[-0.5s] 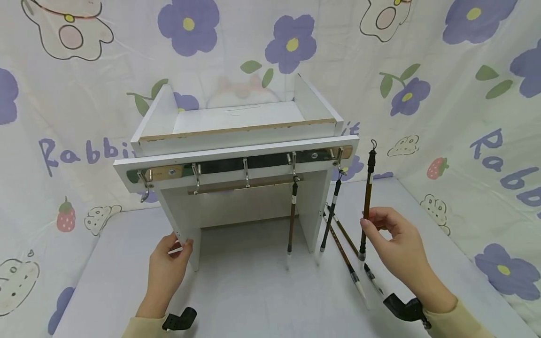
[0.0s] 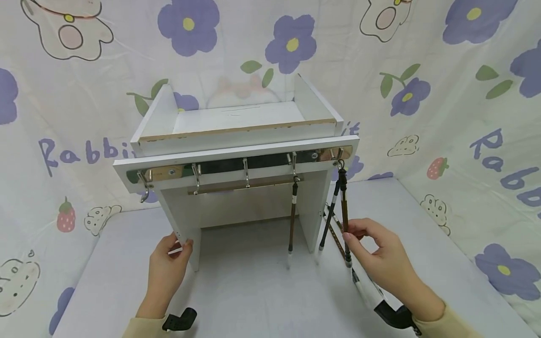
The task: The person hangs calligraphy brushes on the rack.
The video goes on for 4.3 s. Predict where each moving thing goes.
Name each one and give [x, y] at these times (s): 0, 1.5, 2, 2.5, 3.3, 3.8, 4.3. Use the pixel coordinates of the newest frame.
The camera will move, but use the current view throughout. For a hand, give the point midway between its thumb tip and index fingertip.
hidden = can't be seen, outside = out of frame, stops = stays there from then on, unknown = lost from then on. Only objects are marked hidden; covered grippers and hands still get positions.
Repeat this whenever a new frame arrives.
brown calligraphy brush with black ends: [346, 225] [298, 239] [285, 240] [285, 239] [287, 235] [281, 238] [266, 240]
right hand: [343, 228] [303, 242] [291, 240] [289, 239] [292, 237] [287, 240] [272, 245]

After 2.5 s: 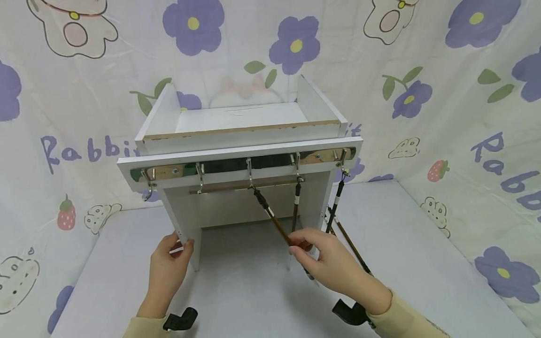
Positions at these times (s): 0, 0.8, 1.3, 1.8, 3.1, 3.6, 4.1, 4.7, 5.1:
brown calligraphy brush with black ends: [287, 239] [289, 236] [283, 239] [268, 240] [256, 233] stops
right hand: [291, 240] [294, 238] [289, 240] [274, 246] [263, 241] [266, 244] [286, 244] [320, 239] [333, 238]

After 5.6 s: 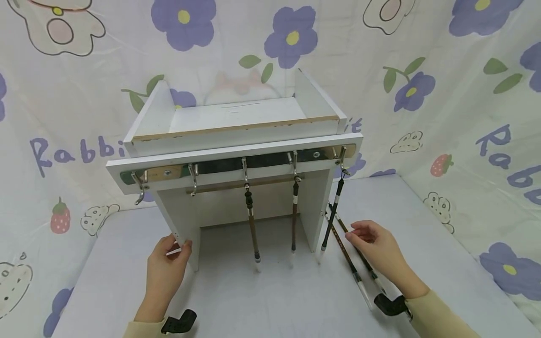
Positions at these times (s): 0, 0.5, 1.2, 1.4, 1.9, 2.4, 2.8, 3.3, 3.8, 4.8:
olive-brown calligraphy brush with black ends: [355, 247] [355, 247] [355, 247] [355, 247] [342, 256] [335, 260] [342, 254] [346, 241] [336, 234] [337, 225]
right hand: [345, 226] [349, 229] [346, 231] [346, 232] [346, 233] [347, 233] [349, 231] [353, 224] [357, 217] [368, 206]

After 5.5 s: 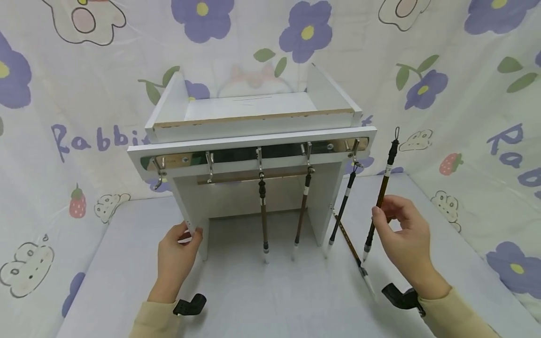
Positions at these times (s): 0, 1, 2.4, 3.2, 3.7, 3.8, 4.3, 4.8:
olive-brown calligraphy brush with black ends: [380, 205] [344, 217] [293, 223] [267, 223] [262, 221] stops
right hand: [373, 202] [342, 215] [298, 222] [276, 224] [272, 222] stops

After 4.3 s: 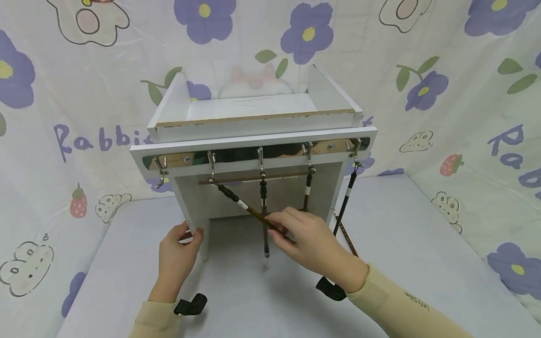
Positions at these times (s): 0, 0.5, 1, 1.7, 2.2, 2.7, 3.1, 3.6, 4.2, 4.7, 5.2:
olive-brown calligraphy brush with black ends: [264, 220] [264, 218] [261, 221] [245, 229] [235, 233] [231, 230] [230, 230] [226, 227] stops
right hand: [274, 222] [275, 220] [275, 225] [261, 244] [247, 242] [242, 238] [241, 237] [242, 237] [264, 239] [306, 233] [334, 234]

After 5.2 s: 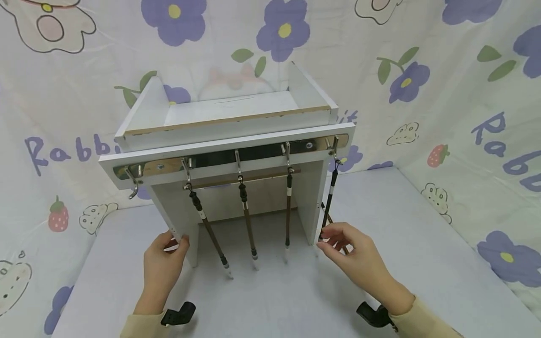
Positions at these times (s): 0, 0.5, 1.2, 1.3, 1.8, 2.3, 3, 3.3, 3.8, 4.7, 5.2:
reddish-brown calligraphy brush: [345, 249] [345, 249] [345, 249] [345, 249] [344, 250] [347, 251] [345, 248] [344, 247] [344, 247] [355, 232] [364, 215]
right hand: [321, 233] [335, 225] [339, 220] [339, 221] [333, 227] [334, 229] [335, 228] [335, 228] [335, 227] [349, 213] [359, 202]

